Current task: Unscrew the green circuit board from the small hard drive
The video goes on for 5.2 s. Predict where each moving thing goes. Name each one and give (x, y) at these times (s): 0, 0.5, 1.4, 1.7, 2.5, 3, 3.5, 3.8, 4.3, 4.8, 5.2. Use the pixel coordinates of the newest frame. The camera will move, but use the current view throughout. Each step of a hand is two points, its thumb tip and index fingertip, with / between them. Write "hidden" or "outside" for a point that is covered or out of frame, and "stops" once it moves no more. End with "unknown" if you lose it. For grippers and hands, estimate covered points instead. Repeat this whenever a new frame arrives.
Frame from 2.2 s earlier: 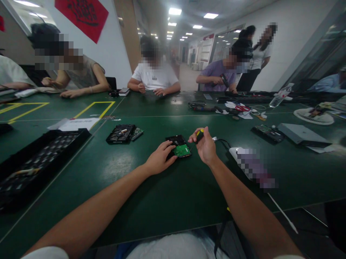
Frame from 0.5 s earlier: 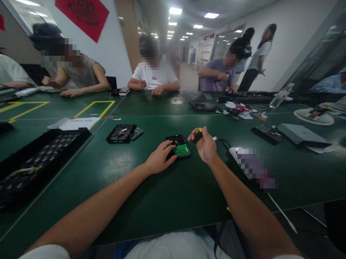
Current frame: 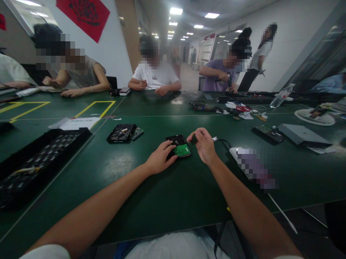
right hand: (197, 131)/(197, 133) (202, 127)/(194, 133) (203, 128)/(199, 132) (204, 127)/(195, 133) (203, 127)/(195, 133) (203, 128)/(199, 132) (201, 128)/(194, 132) (205, 127)/(195, 132) (203, 128)/(197, 133) stops

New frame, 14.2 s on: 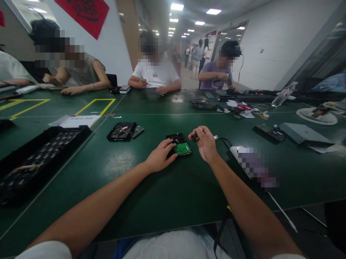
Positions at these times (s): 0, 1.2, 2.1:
right hand: (198, 129)/(198, 131) (208, 125)/(196, 130) (200, 128)/(199, 130)

